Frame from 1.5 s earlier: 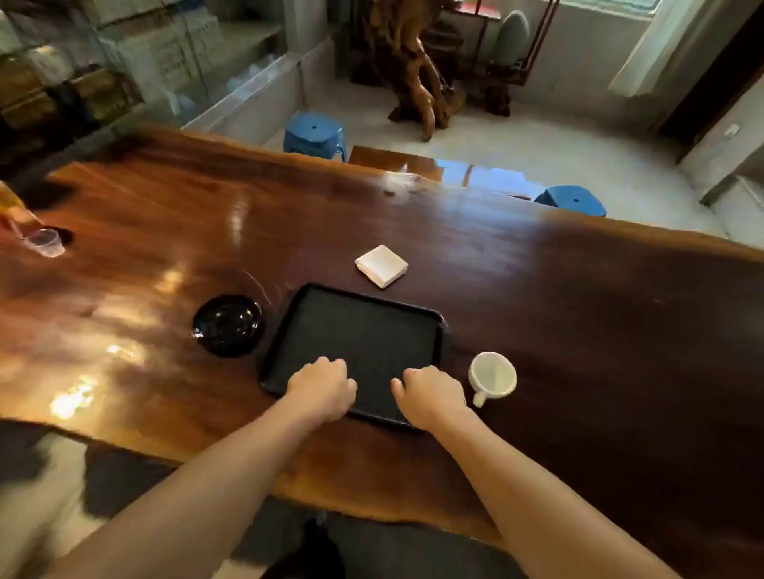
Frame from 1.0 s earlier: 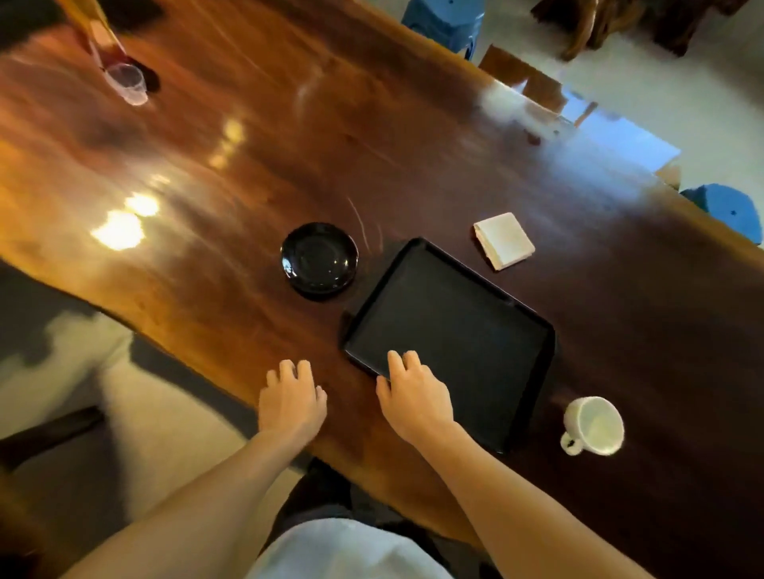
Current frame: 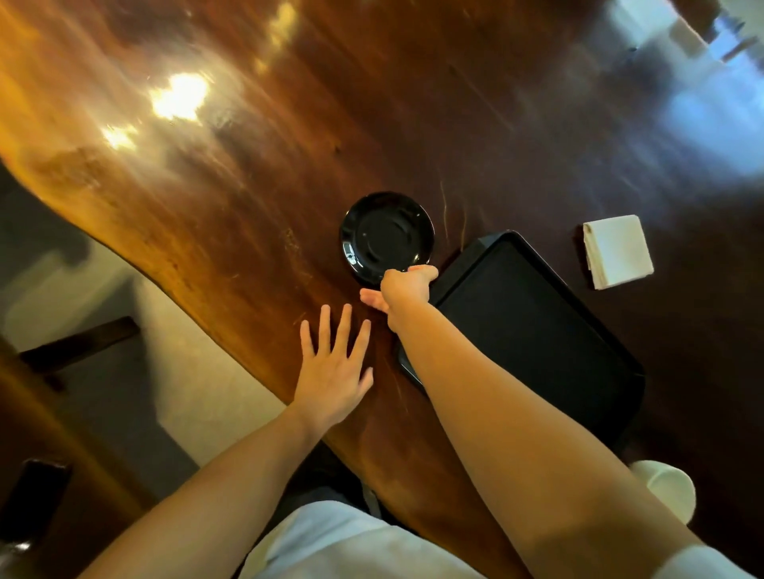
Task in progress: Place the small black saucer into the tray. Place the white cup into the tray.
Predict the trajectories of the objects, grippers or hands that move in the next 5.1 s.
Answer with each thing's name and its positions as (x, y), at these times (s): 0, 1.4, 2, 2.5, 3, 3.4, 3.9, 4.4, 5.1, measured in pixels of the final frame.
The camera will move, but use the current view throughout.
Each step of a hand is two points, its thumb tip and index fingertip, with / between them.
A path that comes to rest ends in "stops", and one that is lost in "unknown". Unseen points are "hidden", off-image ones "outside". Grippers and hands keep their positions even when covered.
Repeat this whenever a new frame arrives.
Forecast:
small black saucer: (387, 238) (543, 303) (524, 298) stops
white cup: (665, 491) (665, 491) (665, 491) (665, 491) (663, 497) (659, 493) (685, 459) (646, 408) (625, 377)
left hand: (372, 369)/(361, 323) (387, 357)/(364, 314) (386, 365)/(368, 318) (429, 421)/(402, 376) (470, 471)/(445, 429) (481, 478)/(453, 437) (481, 474)/(450, 433) (469, 473)/(439, 428) (460, 453)/(415, 397)
right hand: (394, 277)/(404, 271) (560, 339)/(572, 338) (532, 354)/(532, 342) (636, 491)/(625, 486) (655, 519)/(661, 528) (654, 511)/(650, 507) (671, 474)/(668, 472) (630, 420)/(625, 416) (629, 391)/(616, 392)

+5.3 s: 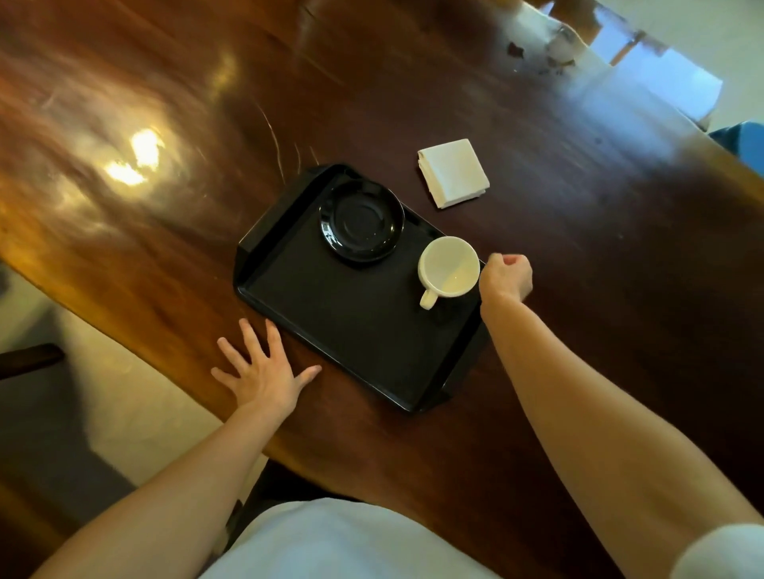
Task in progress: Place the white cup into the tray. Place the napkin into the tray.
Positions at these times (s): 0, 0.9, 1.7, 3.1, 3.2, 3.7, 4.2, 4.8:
small black saucer: (362, 221) (362, 221) (362, 221) (362, 221) (362, 221) (362, 221) (348, 208) (346, 209)
white cup: (449, 267) (449, 267) (449, 267) (467, 273) (475, 275) stops
folded white napkin: (454, 173) (450, 175) (396, 238) (363, 326) stops
left hand: (322, 364)/(265, 320) (321, 368)/(267, 335) (315, 364)/(266, 326) (313, 361)/(263, 330) (313, 360)/(263, 330) (312, 359)/(265, 330) (307, 357)/(264, 330) (306, 356)/(263, 331)
right hand: (497, 257)/(495, 259) (454, 197)/(481, 185) (408, 271)/(421, 245) (451, 306)/(448, 311) (452, 306)/(446, 310) (406, 288)/(403, 291) (358, 249)/(360, 252) (377, 300)/(379, 288)

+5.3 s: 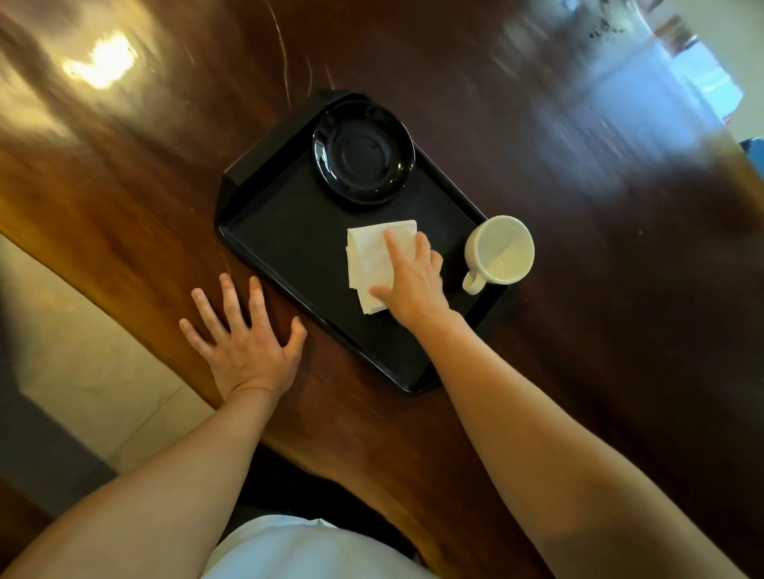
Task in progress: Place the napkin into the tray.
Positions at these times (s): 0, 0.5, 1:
folded white napkin: (382, 264) (380, 271) (387, 281)
right hand: (375, 286)/(394, 232) (367, 293)/(403, 253) (400, 347)/(408, 299)

